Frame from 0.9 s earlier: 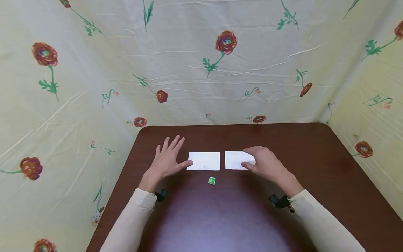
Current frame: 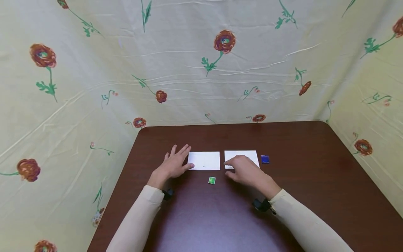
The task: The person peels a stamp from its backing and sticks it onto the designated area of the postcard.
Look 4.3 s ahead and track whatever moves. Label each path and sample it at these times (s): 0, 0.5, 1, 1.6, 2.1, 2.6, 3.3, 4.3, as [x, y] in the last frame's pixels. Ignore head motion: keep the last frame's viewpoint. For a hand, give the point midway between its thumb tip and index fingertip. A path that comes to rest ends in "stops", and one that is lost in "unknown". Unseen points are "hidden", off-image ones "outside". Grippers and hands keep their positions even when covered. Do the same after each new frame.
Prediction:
green stamp: [212, 181] [212, 181] [212, 181] [212, 180] [211, 181] [211, 179] [210, 173] [209, 170]
right hand: [219, 168] [215, 175] [211, 179] [208, 180] [209, 179] [209, 177] [209, 171] [207, 168]

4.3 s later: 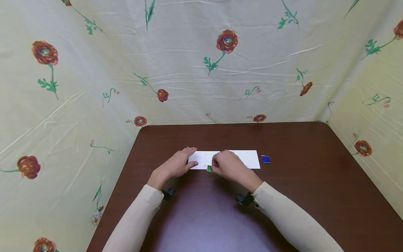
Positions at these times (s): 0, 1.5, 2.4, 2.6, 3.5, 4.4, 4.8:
left hand: [191, 156] [201, 168] stops

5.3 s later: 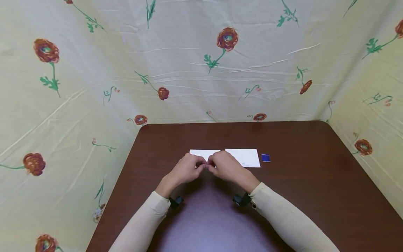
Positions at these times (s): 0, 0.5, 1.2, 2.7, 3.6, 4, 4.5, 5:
green stamp: [207, 166] [206, 167] [207, 165] [204, 161] stops
white stamp backing paper: hidden hidden [208, 167] [213, 173] [209, 195] [207, 192] [209, 186] [208, 184]
left hand: [200, 166] [200, 167] [199, 167] [194, 162] [194, 163] [194, 162] stops
right hand: [202, 167] [202, 167] [204, 165] [211, 172] [208, 190] [207, 187] [205, 182] [206, 179]

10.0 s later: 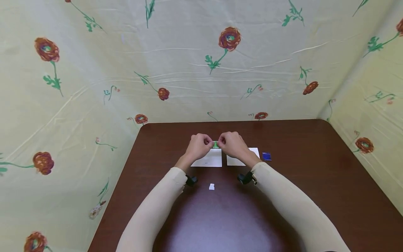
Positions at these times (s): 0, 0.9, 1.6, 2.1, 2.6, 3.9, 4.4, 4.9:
green stamp: [215, 145] [218, 151] stops
left hand: [207, 144] [209, 150] stops
right hand: [213, 144] [215, 150] stops

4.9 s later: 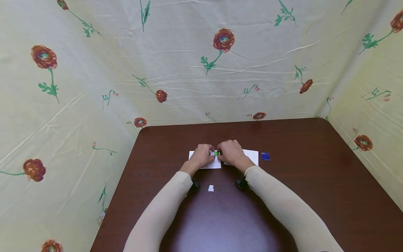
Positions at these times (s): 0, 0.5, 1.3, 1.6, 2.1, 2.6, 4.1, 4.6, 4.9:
left hand: [208, 153] [205, 150] [210, 144] [215, 145] [221, 150] [222, 153] [223, 156] unknown
right hand: [212, 153] [214, 150] [228, 142] [234, 142] [245, 143] [256, 148] [261, 155] [259, 153] [257, 152]

